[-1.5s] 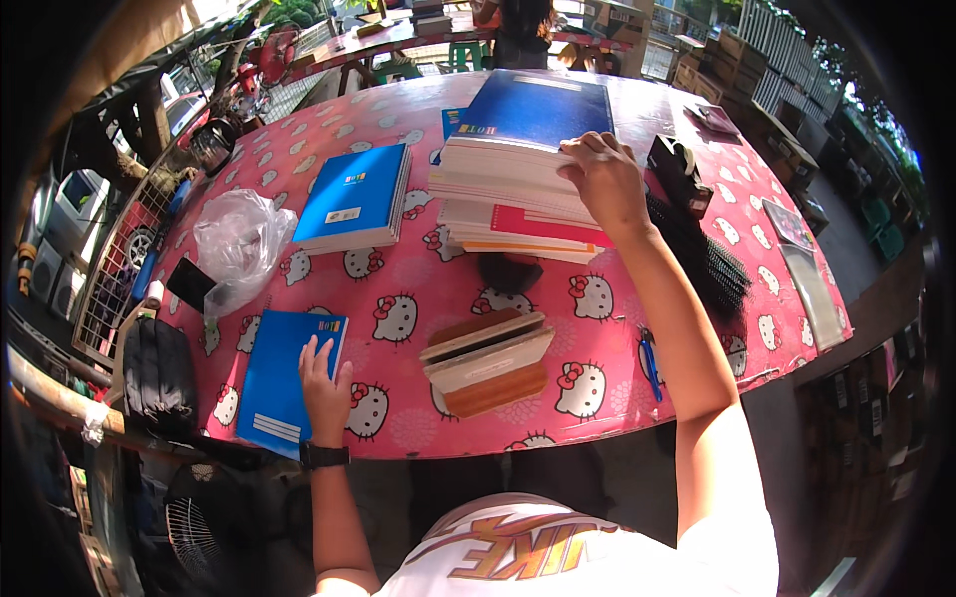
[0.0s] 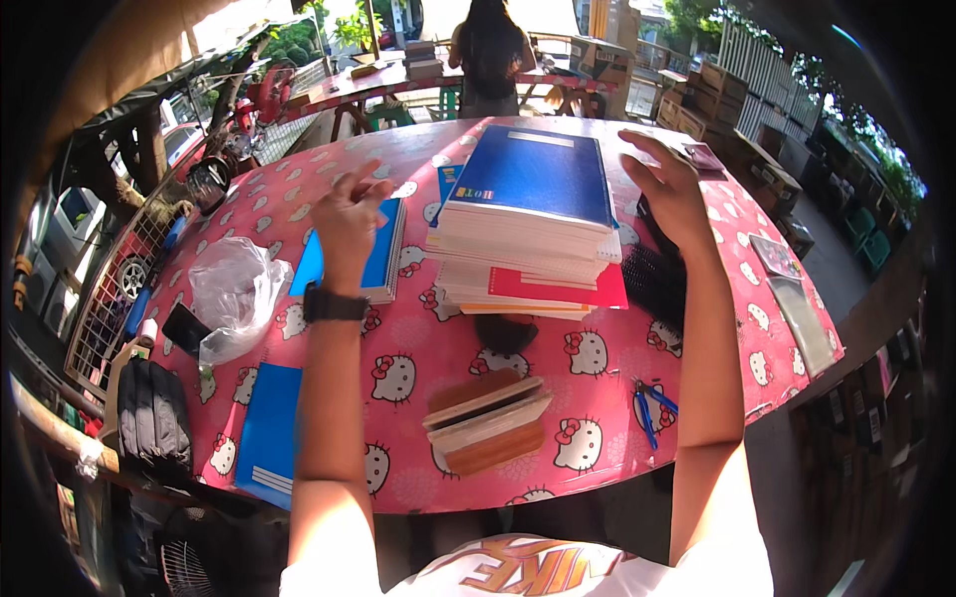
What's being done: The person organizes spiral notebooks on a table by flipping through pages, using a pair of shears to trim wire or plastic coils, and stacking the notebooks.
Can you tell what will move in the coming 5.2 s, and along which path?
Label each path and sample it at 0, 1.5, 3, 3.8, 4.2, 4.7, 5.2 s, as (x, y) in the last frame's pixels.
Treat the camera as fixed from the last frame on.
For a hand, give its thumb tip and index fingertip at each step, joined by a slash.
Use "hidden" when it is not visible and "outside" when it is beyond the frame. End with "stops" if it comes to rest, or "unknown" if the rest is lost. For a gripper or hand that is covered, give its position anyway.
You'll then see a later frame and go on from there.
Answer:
stack of dark blue spiral notebooks: (533, 185) (565, 188) (687, 153) (544, 199) (555, 195) (555, 195) (564, 197)
left hand: (386, 181)/(378, 171) (519, 284)/(512, 243) (474, 237)/(474, 222) (451, 235)/(450, 221) (450, 216)/(452, 187) (539, 228)/(525, 184) (555, 240)/(534, 196)
right hand: (623, 160)/(622, 141) (674, 237)/(668, 229) (797, 198)/(773, 180) (625, 175)/(619, 182) (646, 181)/(656, 167) (546, 147)/(545, 118) (646, 161)/(656, 158)

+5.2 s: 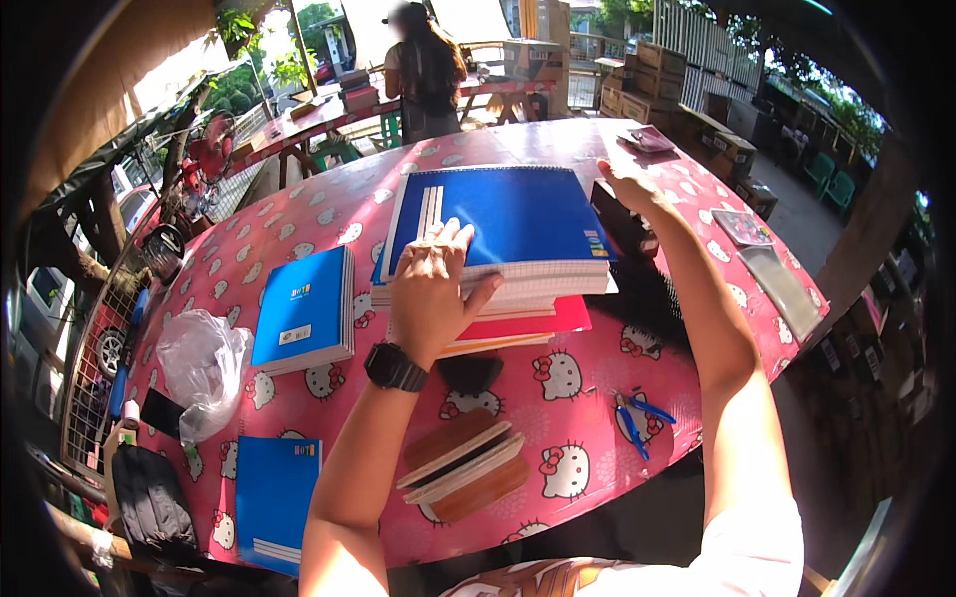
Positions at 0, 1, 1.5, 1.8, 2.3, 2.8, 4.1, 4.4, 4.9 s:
stack of dark blue spiral notebooks: (499, 224) (489, 221) (484, 215) (475, 217) stops
left hand: (496, 274)/(466, 231) (503, 283)/(482, 239) (491, 276)/(473, 228) (538, 295)/(592, 277) (515, 308)/(489, 240) (516, 303)/(490, 241) (251, 413)/(284, 382) (314, 332)/(363, 325) (390, 244)/(368, 265)
right hand: (584, 163)/(596, 156) (551, 150)/(571, 153) (600, 167)/(610, 168) (592, 365)/(582, 268) (644, 375)/(608, 369) (587, 219)/(600, 208) (612, 476)/(592, 465) (563, 147)/(552, 127) (503, 204)/(507, 181)

